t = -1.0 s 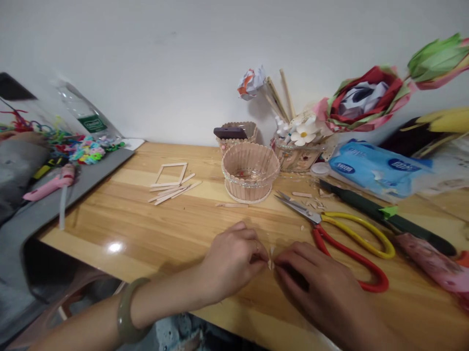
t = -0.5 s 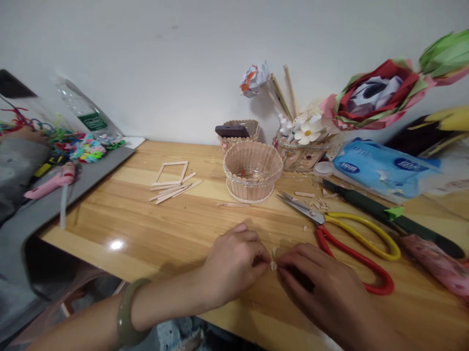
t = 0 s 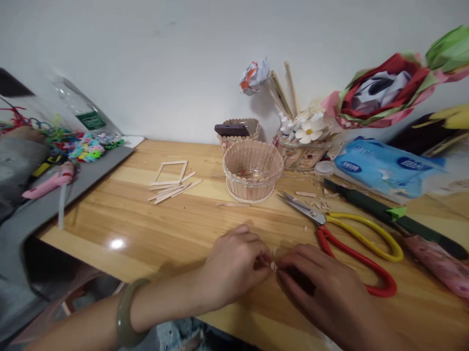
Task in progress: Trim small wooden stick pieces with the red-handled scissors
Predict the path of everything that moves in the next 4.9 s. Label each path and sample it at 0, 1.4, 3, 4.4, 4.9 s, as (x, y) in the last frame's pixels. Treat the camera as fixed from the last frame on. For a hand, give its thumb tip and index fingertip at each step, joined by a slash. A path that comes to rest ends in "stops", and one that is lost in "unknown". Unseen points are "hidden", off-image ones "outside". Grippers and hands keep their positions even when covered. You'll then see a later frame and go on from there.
red and yellow handled scissors: (328, 223) (328, 223) (330, 223) (407, 231) outside
small wooden stick piece: (273, 266) (261, 240) (287, 258) stops
small wooden stick piece: hidden hidden hidden (369, 194) (381, 214)
left hand: (268, 266)/(270, 265) (247, 252)/(261, 238) (292, 205)/(292, 206) (394, 196)/(365, 190) (394, 216)/(379, 217)
right hand: (287, 268)/(280, 272) (363, 277)/(349, 265) (346, 251)/(331, 232) (397, 237)/(399, 252) (402, 250)/(397, 257)

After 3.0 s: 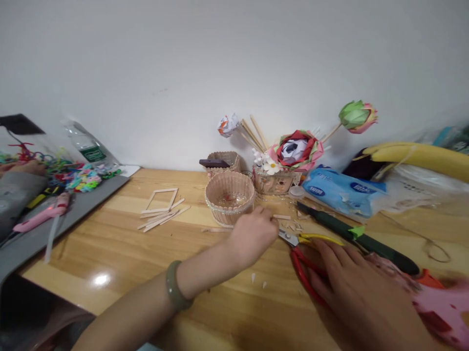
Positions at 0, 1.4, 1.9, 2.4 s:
red and yellow handled scissors: (299, 244) (351, 248) (385, 263) (381, 264)
small wooden stick piece: hidden (303, 219) (314, 235) (324, 277)
left hand: (266, 228)/(267, 228) (313, 221)/(304, 215) (319, 236)/(315, 237) (324, 273)/(317, 269)
right hand: (313, 270)/(303, 252) (346, 254)/(350, 268) (344, 265)/(337, 271) (326, 265)/(329, 270)

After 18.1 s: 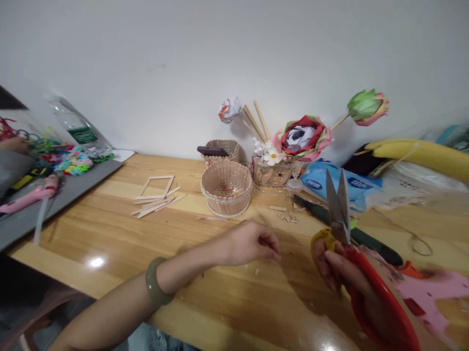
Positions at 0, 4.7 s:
left hand: (280, 258)/(280, 259) (302, 214)/(299, 218)

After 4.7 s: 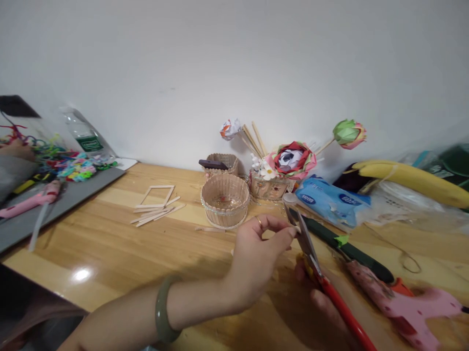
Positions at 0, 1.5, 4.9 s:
small wooden stick piece: (297, 229) (295, 229) (252, 300)
left hand: (293, 227)/(291, 231) (292, 229)/(289, 231) (244, 275)/(244, 280)

